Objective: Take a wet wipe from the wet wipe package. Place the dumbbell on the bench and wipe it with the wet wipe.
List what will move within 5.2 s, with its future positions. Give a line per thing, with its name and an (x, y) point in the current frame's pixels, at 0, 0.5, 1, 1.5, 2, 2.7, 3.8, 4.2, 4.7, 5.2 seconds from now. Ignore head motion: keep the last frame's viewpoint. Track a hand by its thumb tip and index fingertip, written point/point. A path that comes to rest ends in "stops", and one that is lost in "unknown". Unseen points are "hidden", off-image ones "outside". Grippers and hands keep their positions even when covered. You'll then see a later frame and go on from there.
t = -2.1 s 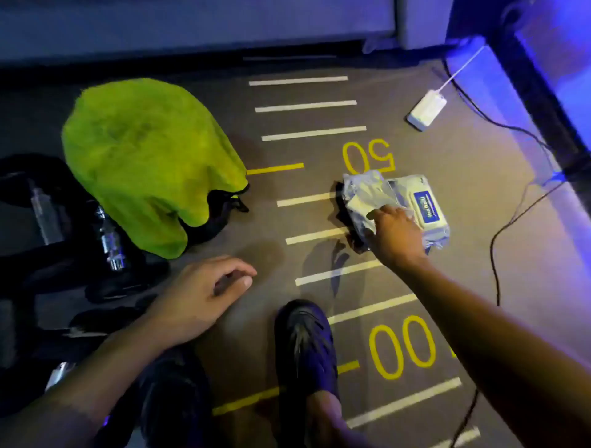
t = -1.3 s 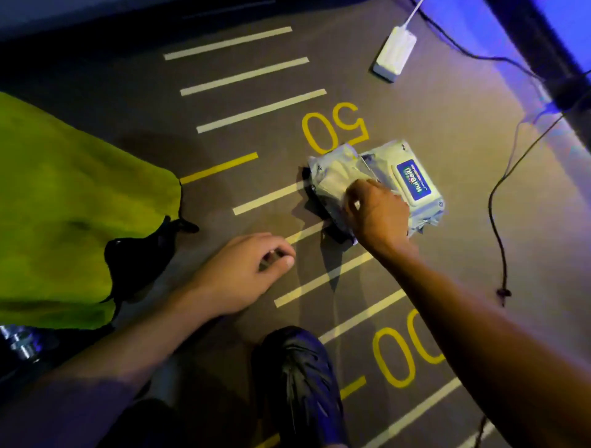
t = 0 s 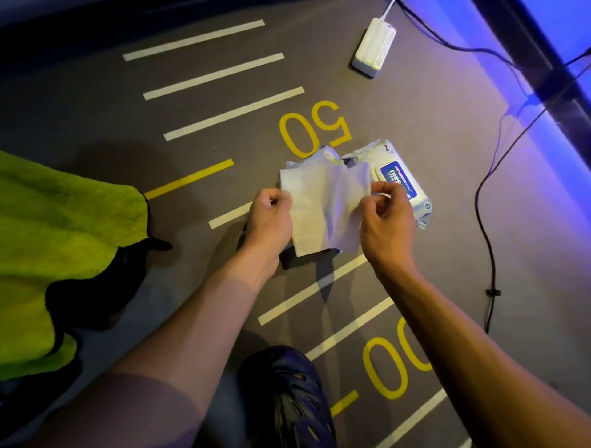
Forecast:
white wet wipe: (347, 205) (369, 215) (383, 217) (384, 209) (321, 250) outside outside outside outside outside
white wet wipe: (307, 209) (294, 206) (322, 190) (339, 191) (327, 186) stops
left hand: (290, 191)/(295, 196) (250, 185)/(253, 186) (299, 171)/(302, 171) (327, 191)/(331, 191) (285, 215)/(296, 216) outside outside outside outside outside
right hand: (370, 192)/(371, 188) (395, 189)/(395, 197) (412, 197)/(407, 204) (411, 189)/(405, 197) (331, 207)/(324, 216) outside/(2, 447) outside/(106, 445) (124, 391)/(94, 415) (90, 442)/outside outside

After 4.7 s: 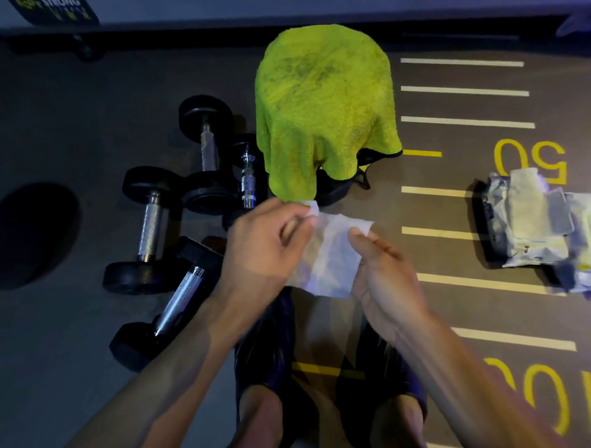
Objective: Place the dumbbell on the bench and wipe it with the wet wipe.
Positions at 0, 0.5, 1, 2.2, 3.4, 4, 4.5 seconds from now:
white wet wipe: (331, 254) (336, 225) (331, 246) (319, 256) (335, 258) (424, 110) outside
black dumbbell with chrome handle: (236, 297) (236, 297) hidden (237, 302) (238, 288) outside outside
left hand: (309, 217)/(307, 216) (346, 254)/(343, 252) (308, 222)/(305, 224) (258, 273)/(245, 276) (244, 256)/(253, 256) outside outside
right hand: (348, 232)/(333, 236) (345, 220)/(326, 241) (365, 214)/(329, 216) (328, 230)/(325, 255) (358, 240)/(338, 241) (475, 77)/(424, 84) (419, 4)/outside

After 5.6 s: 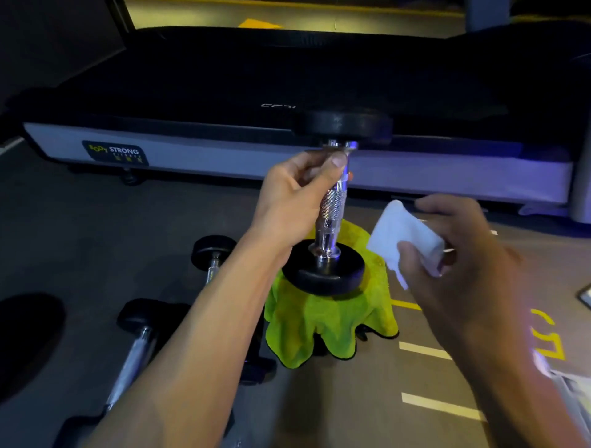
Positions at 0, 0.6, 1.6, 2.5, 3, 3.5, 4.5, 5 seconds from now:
white wet wipe: (404, 240) (329, 239) (347, 230) (311, 243) (305, 220) (323, 196) (321, 188) (323, 173)
black dumbbell with chrome handle: (331, 208) (326, 203) (311, 202) (317, 200) (312, 200) (321, 201) stops
left hand: (339, 160)/(344, 160) (331, 162)/(331, 164) (318, 138)/(312, 102) (330, 133)/(325, 103) (324, 136)/(319, 106) (345, 135)/(340, 105) (308, 105)/(335, 100) (317, 107)/(345, 103)
right hand: (398, 252)/(412, 210) (322, 254)/(307, 243) (340, 241)/(342, 205) (317, 241)/(303, 231) (310, 221)/(300, 219) (318, 209)/(304, 201) (334, 200)/(322, 181) (350, 178)/(339, 162)

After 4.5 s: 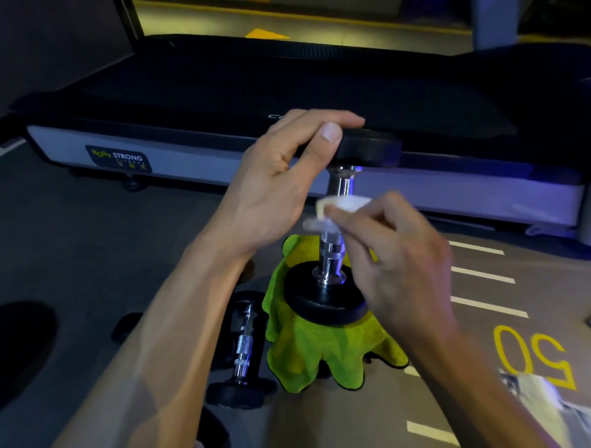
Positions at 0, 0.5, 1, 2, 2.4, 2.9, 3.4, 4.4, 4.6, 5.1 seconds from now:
white wet wipe: (336, 212) (339, 197) (333, 227) (320, 267) (313, 257) (303, 280) (315, 276) (306, 266) (306, 270) (323, 268)
black dumbbell with chrome handle: (336, 226) (339, 231) (330, 226) (323, 228) (326, 228) (326, 228) (326, 228) (312, 238) (311, 242) (334, 245)
left hand: (328, 128)/(357, 123) (339, 131)/(367, 127) (315, 129)/(344, 122) (319, 150)/(328, 127) (326, 149)/(335, 128) (327, 148)/(336, 128) (331, 150)/(342, 132) (341, 180)/(317, 143) (366, 204)/(315, 147) (391, 202)/(338, 146)
right hand: (350, 224)/(338, 205) (368, 204)/(357, 186) (357, 246)/(336, 213) (337, 269)/(315, 269) (331, 261)/(307, 255) (325, 289)/(308, 297) (333, 277)/(310, 274) (323, 272)/(308, 256) (322, 274)/(308, 261) (339, 277)/(323, 264)

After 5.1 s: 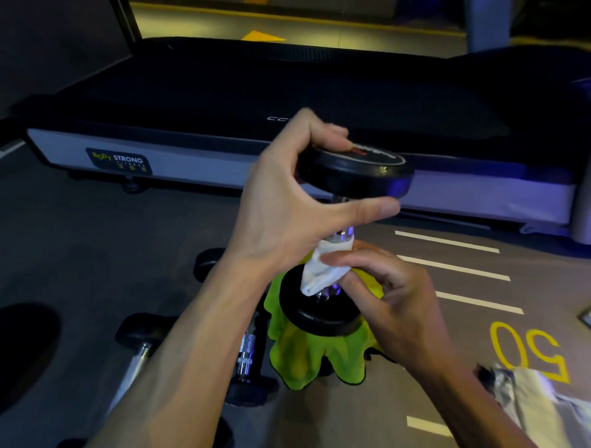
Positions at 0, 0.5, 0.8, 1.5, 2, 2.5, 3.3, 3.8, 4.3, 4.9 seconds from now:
white wet wipe: (325, 265) (332, 285) (324, 241) (320, 237) (330, 207) (327, 211) (325, 194) (315, 272) (328, 285) (344, 254)
black dumbbell with chrome handle: (337, 242) (341, 243) (338, 240) (332, 237) (332, 236) (324, 228) (328, 228) (326, 230) (321, 233) (321, 232)
left hand: (390, 201)/(340, 148) (367, 165)/(352, 153) (357, 157)/(344, 147) (345, 155)/(336, 146) (347, 150)/(336, 144) (321, 140)/(319, 136) (321, 140)/(319, 137) (321, 140)/(318, 137) (311, 141)/(309, 139) (309, 134)/(308, 134)
right hand: (341, 274)/(325, 261) (334, 294)/(329, 286) (335, 260)/(321, 248) (335, 246)/(324, 239) (358, 218)/(344, 194) (318, 253)/(324, 202) (299, 254)/(306, 196) (332, 309)/(311, 277) (333, 294)/(315, 288) (331, 265)/(344, 260)

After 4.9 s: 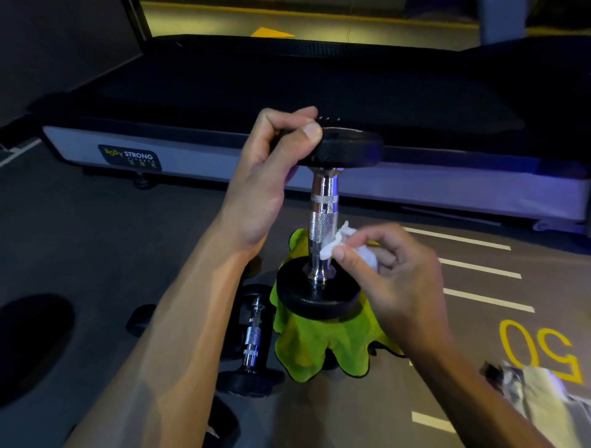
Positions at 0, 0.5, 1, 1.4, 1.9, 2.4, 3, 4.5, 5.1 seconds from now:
white wet wipe: (347, 246) (339, 223) (335, 205) (335, 218) (336, 222) (326, 206) (328, 215) (359, 245) (356, 249)
black dumbbell with chrome handle: (323, 223) (323, 223) (323, 222) (328, 223) (327, 223) (318, 222) (317, 218) (350, 215) (354, 220)
left hand: (312, 125)/(311, 125) (311, 126)/(313, 124) (316, 124)/(314, 124) (323, 128)/(325, 123) (326, 126)/(324, 121) (304, 130)/(309, 125) (310, 130)/(309, 125) (328, 136)/(343, 120) (336, 143)/(351, 125)
right hand: (334, 257)/(347, 252) (334, 239)/(344, 238) (323, 222)/(345, 218) (326, 199)/(350, 206) (327, 213)/(335, 206) (330, 194)/(317, 191) (324, 204)/(309, 196) (353, 256)/(345, 247) (350, 259)/(335, 247)

